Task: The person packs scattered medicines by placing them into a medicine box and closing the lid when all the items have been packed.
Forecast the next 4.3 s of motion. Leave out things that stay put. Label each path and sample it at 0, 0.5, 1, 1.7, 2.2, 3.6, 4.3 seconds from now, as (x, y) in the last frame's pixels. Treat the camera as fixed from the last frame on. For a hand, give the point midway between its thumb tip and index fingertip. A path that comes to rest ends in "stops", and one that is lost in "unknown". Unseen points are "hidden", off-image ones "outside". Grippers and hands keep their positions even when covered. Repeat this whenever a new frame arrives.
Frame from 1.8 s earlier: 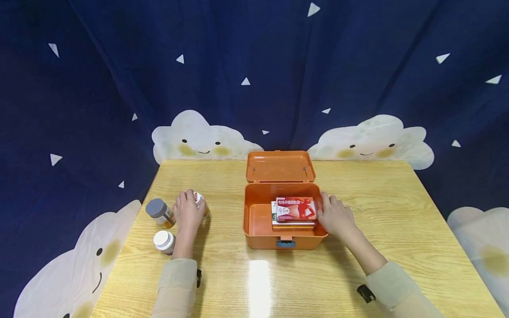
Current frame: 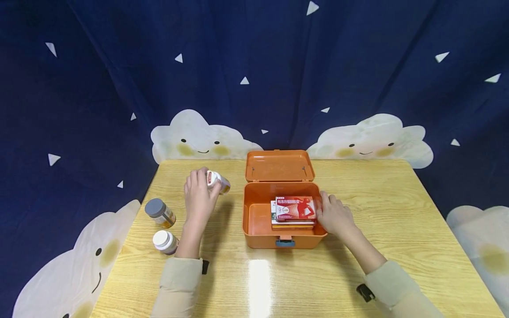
white pill bottle with red-printed cap: (218, 182) (230, 178) (246, 181) (257, 186) (261, 192) (265, 201) (265, 202)
left hand: (215, 175) (228, 172) (245, 173) (258, 178) (263, 185) (268, 196) (268, 196)

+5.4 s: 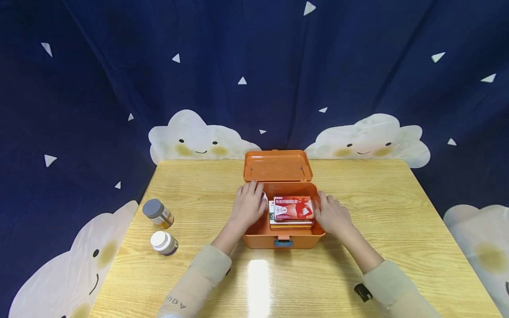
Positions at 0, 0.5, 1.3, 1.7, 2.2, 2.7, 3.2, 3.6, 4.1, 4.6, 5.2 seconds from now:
amber pill bottle with gray cap: (158, 213) (158, 213) (158, 213) (158, 213) (159, 212) (160, 212) (160, 211) (160, 211) (163, 211) (174, 204) (193, 189)
left hand: (265, 191) (250, 189) (200, 188) (183, 194) (167, 200) (159, 204) (159, 203) (158, 203) (161, 202) (174, 195) (194, 180)

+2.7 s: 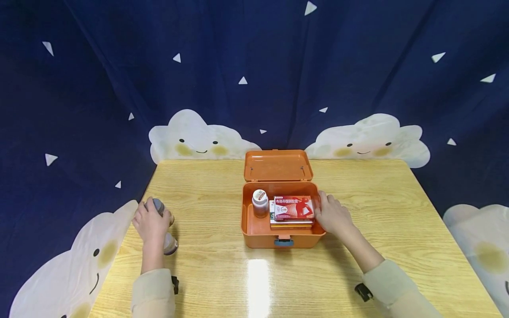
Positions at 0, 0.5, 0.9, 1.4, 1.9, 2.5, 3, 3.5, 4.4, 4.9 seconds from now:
amber pill bottle with gray cap: (161, 211) (161, 211) (161, 211) (164, 210) (175, 204) (194, 189) (211, 185) (229, 185) (252, 196) (257, 205)
left hand: (160, 204) (159, 202) (159, 202) (162, 202) (174, 194) (195, 180) (211, 176) (229, 175) (256, 189) (262, 197)

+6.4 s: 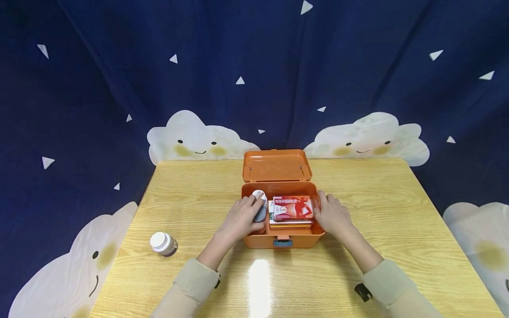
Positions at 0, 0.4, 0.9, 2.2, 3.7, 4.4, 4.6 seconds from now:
left hand: (266, 213) (267, 215) (268, 219) (268, 218) (205, 202) (179, 219) (175, 223)

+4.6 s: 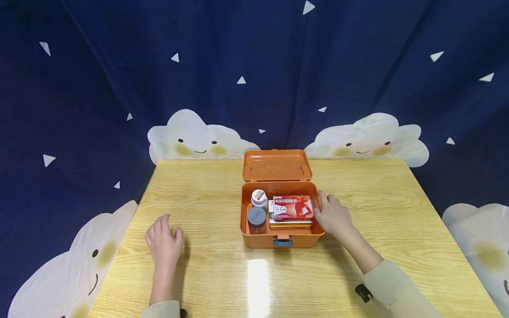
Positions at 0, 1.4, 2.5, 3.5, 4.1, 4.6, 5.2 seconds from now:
dark-labeled pill bottle with plain white cap: hidden (164, 241) (180, 229) (208, 195) (229, 187) (255, 189) (275, 200)
left hand: (175, 222) (164, 234) (181, 222) (210, 189) (233, 180) (261, 184) (282, 195)

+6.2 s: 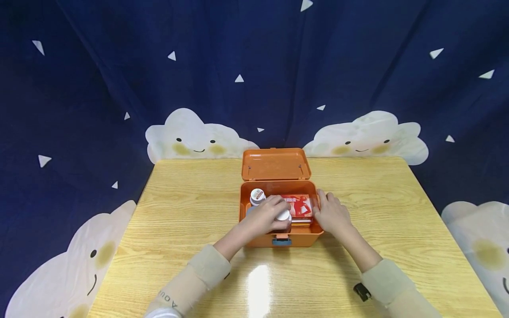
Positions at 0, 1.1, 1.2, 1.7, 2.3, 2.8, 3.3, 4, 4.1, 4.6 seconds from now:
dark-labeled pill bottle with plain white cap: (283, 218) (280, 226) (279, 226) (278, 227) stops
left hand: (292, 216) (288, 228) (287, 229) (285, 229) (283, 229) (281, 229) (284, 200) (251, 156) stops

